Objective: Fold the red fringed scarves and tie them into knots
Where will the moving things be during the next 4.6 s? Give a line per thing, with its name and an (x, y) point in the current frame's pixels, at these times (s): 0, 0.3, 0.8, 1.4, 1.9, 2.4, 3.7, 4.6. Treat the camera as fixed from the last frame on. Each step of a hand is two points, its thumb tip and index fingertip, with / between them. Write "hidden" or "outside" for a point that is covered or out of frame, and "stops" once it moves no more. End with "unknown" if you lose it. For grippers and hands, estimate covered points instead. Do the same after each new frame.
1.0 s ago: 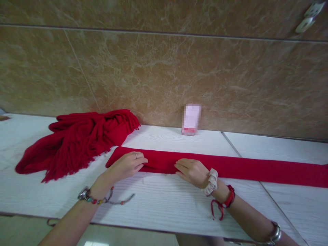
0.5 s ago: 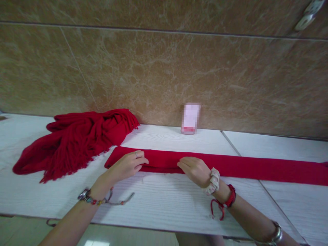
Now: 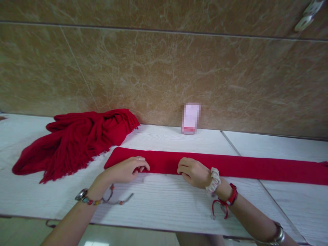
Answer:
red fringed scarf: (216, 164) (216, 165) (216, 165) (216, 165) (216, 165) (218, 165) (189, 149) (166, 156)
left hand: (135, 171)/(147, 173) (149, 163)/(155, 156) (150, 168)/(156, 156) (122, 163)/(129, 154) (188, 164)/(189, 154) (189, 164)/(191, 155) (156, 133)/(169, 128) (117, 131)/(119, 134)
right hand: (180, 171)/(177, 175) (173, 173)/(168, 159) (176, 171)/(171, 158) (179, 167)/(175, 155) (239, 160)/(231, 156) (246, 161)/(246, 159) (212, 142)/(212, 142) (198, 159)/(197, 156)

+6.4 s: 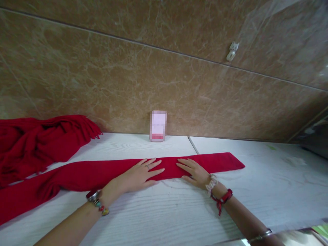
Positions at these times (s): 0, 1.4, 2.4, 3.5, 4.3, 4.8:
red fringed scarf: (120, 171) (120, 171) (120, 171) (118, 176) (168, 176) (168, 176)
left hand: (157, 184)/(165, 171) (154, 184)/(155, 182) unknown
right hand: (182, 177)/(176, 165) (189, 171)/(186, 172) unknown

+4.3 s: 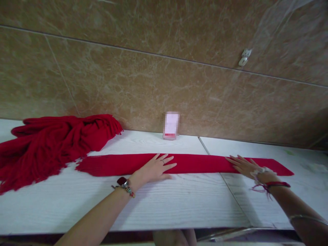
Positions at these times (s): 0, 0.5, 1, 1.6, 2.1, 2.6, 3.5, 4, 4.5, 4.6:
left hand: (173, 178)/(176, 165) (146, 167)/(159, 161) (104, 161)/(124, 161) (116, 157)/(130, 158) (108, 162)/(127, 163) (107, 161)/(125, 163) (100, 163)/(121, 162) (108, 168)/(121, 167) (146, 178)/(155, 170) (143, 176)/(152, 170)
right hand: (236, 165)/(227, 160) (177, 170)/(172, 159) (176, 170)/(170, 163) (176, 165)/(170, 162) (176, 168)/(168, 165) (178, 168)/(169, 165) (181, 168)/(169, 165) (176, 170)/(168, 164) (174, 173)/(166, 165) (174, 170)/(167, 161)

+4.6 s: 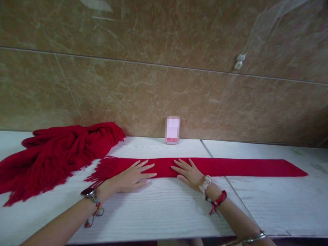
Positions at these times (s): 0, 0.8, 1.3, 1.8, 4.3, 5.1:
left hand: (147, 183)/(155, 176) (155, 174)/(158, 162) (112, 183)/(122, 170) (145, 164)/(147, 163) (175, 171)/(178, 163) (168, 169)/(173, 162)
right hand: (177, 176)/(170, 167) (208, 166)/(204, 159) (181, 177)/(178, 166) (233, 170)/(227, 163) (211, 163)/(209, 163) (218, 178)/(209, 166)

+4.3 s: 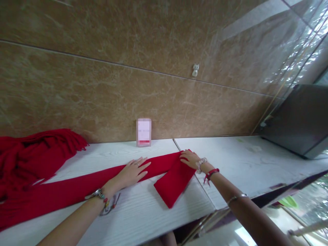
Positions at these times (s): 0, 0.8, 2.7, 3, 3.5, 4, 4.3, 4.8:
red fringed scarf: (156, 165) (158, 161) (152, 161) (152, 155) (161, 153) (163, 164) stops
left hand: (146, 172)/(150, 164) (139, 172)/(145, 164) (78, 163)/(79, 161) (84, 136)/(83, 136) (144, 159)/(149, 154) (156, 167)/(162, 167) (151, 170)/(158, 168) (149, 149)/(152, 148)
right hand: (180, 159)/(179, 159) (186, 170)/(179, 162) (151, 170)/(147, 161) (144, 163)/(141, 156) (190, 169)/(179, 166) (182, 163)/(178, 165) (177, 170)/(174, 172) (174, 171)/(170, 173)

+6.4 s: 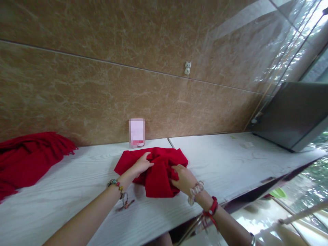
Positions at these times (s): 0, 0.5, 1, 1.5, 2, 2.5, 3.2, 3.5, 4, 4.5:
red fringed scarf: (154, 171) (154, 169) (163, 180) (150, 172) (146, 171) (144, 168) stops
left hand: (154, 164)/(152, 153) (152, 158)/(152, 154) (158, 188)/(156, 171) (129, 177)/(135, 166) (125, 158)/(124, 156) (120, 162)/(119, 157) (127, 158)/(126, 150) (141, 183)/(146, 165) (131, 181)/(144, 169) (130, 194)/(134, 169)
right hand: (171, 178)/(170, 170) (172, 167)/(170, 165) (201, 190)/(199, 189) (165, 176)/(164, 171) (166, 150)/(167, 144) (168, 149)/(169, 142) (158, 160)/(156, 155) (161, 167)/(153, 159) (163, 162)/(152, 164) (151, 171)/(152, 171)

